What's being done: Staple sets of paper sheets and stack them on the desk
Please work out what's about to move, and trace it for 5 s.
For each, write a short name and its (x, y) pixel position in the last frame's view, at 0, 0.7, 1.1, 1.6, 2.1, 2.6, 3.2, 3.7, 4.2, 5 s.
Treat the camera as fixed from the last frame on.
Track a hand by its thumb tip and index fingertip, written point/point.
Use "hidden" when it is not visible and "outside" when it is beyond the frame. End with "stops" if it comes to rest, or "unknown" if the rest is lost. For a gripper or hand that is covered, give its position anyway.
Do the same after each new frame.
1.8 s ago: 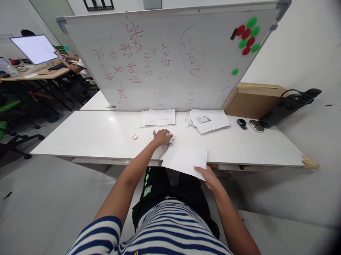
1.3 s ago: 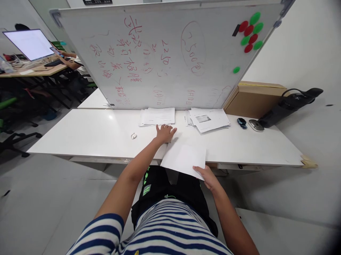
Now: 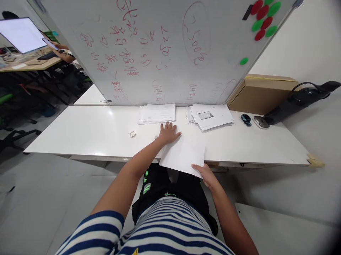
blank white paper set: (183, 153) (183, 154) (201, 152) (195, 155) (198, 156) (193, 143) (157, 106) (156, 114) stops
left hand: (181, 132)/(176, 127) (167, 124)/(168, 118) (164, 142)/(161, 136) (164, 142)/(160, 138) (164, 141)/(160, 138) (164, 142)/(162, 137) (164, 142)/(161, 138) (163, 140)/(161, 136) stops
right hand: (191, 164)/(190, 162) (192, 166)/(190, 164) (208, 164)/(209, 159) (204, 165)/(203, 160) (207, 164)/(207, 157) (202, 150)/(203, 148) (166, 107)/(167, 106) (177, 117)/(180, 113) (200, 127)/(205, 121) (203, 126)/(204, 122)

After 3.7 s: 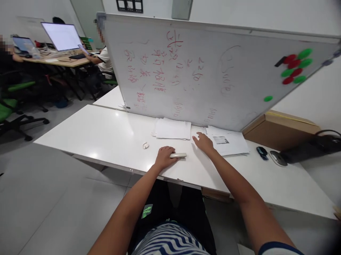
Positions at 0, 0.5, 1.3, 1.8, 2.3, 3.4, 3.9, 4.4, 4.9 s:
paper set with printed picture: (228, 142) (228, 142) (231, 143) (229, 142) (239, 151) (210, 156) (211, 164) (211, 167) (205, 156)
left hand: (178, 159)/(176, 153) (179, 157)/(178, 153) (179, 157)/(177, 151) (179, 158)/(178, 152) (186, 165)/(183, 154) (197, 165)/(195, 165) (192, 169)/(201, 167) (192, 170)/(202, 169) (196, 165)/(194, 163)
right hand: (195, 137)/(198, 133) (217, 152)/(223, 146) (221, 152)/(222, 148) (224, 155)/(223, 149) (251, 175)/(247, 165) (226, 169)/(224, 162) (221, 149)/(221, 142) (225, 150)/(220, 149) (231, 149)/(228, 149)

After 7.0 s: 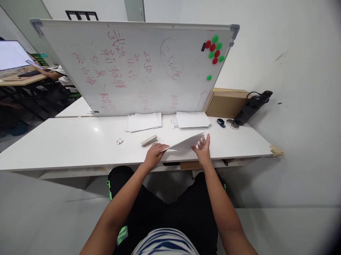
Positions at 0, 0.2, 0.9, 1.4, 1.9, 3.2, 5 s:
paper set with printed picture: (184, 142) (184, 147) (176, 147) (168, 144) (170, 142) (179, 143) (177, 145)
left hand: (164, 150)/(168, 146) (159, 153)/(167, 148) (163, 151)/(165, 151) (160, 146)/(162, 146) (156, 147)/(157, 145) (148, 135)/(150, 138) unknown
right hand: (192, 145)/(208, 135) (196, 145)/(200, 136) (187, 146)/(189, 132) (183, 139)/(183, 132) (181, 144)/(181, 139) (186, 143)/(187, 140) (184, 144)/(186, 140)

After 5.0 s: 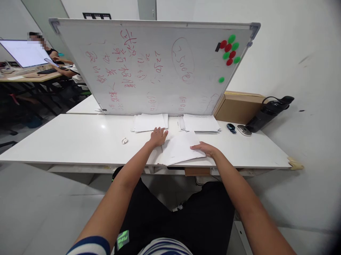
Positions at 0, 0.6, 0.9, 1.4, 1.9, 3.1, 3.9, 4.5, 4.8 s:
paper set with printed picture: (183, 149) (182, 149) (182, 148) (181, 148) (182, 148) (183, 148) (183, 148) (185, 142) (191, 135)
right hand: (191, 148)/(193, 144) (190, 147)/(192, 146) (190, 148)/(190, 146) (190, 147)/(190, 146) (190, 147)/(190, 146) (191, 147)/(191, 146) (192, 148)/(194, 144) (194, 144)/(194, 141) (198, 141)/(199, 140)

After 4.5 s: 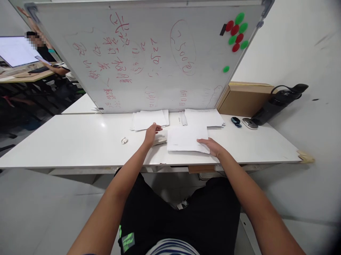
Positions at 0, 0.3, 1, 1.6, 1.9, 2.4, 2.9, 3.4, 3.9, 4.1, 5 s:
paper set with printed picture: (188, 139) (194, 132) (192, 136) (192, 137) (190, 137) (170, 109) (149, 117) stops
left hand: (154, 123)/(161, 128) (155, 123)/(161, 128) (156, 123)/(162, 128) (156, 123)/(162, 128) (155, 124)/(162, 129) (157, 127)/(158, 136) (165, 134)/(166, 140) stops
right hand: (198, 141)/(198, 138) (202, 138)/(202, 137) (199, 140)/(200, 138) (199, 140)/(199, 138) (199, 140)/(200, 138) (176, 115)/(177, 116) (155, 115)/(157, 112) (179, 119)/(179, 113) (203, 128)/(199, 123) (203, 129)/(200, 124) (205, 124)/(202, 125)

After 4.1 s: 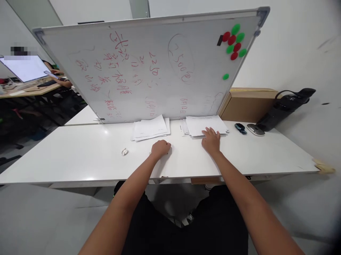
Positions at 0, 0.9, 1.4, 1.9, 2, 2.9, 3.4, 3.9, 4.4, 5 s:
paper sheets with oval stamp: (206, 125) (206, 125) (228, 166) (215, 171) (217, 171) (216, 163) (206, 162) (208, 168) (208, 169) (202, 165)
left hand: (167, 144)/(166, 150) (167, 144)/(166, 150) (166, 137)/(165, 143) (196, 161)/(187, 156) (199, 163)/(190, 156) (193, 156)/(190, 155) (187, 150)/(184, 157) (185, 147)/(181, 156) (186, 148)/(182, 157) (191, 153)/(191, 153)
right hand: (206, 138)/(202, 132) (207, 133)/(204, 133) (242, 179)/(237, 175) (226, 185)/(224, 178) (225, 184)/(223, 177) (233, 179)/(232, 178) (226, 175)/(227, 176) (231, 178)/(230, 177) (232, 178)/(232, 180) (206, 141)/(207, 132)

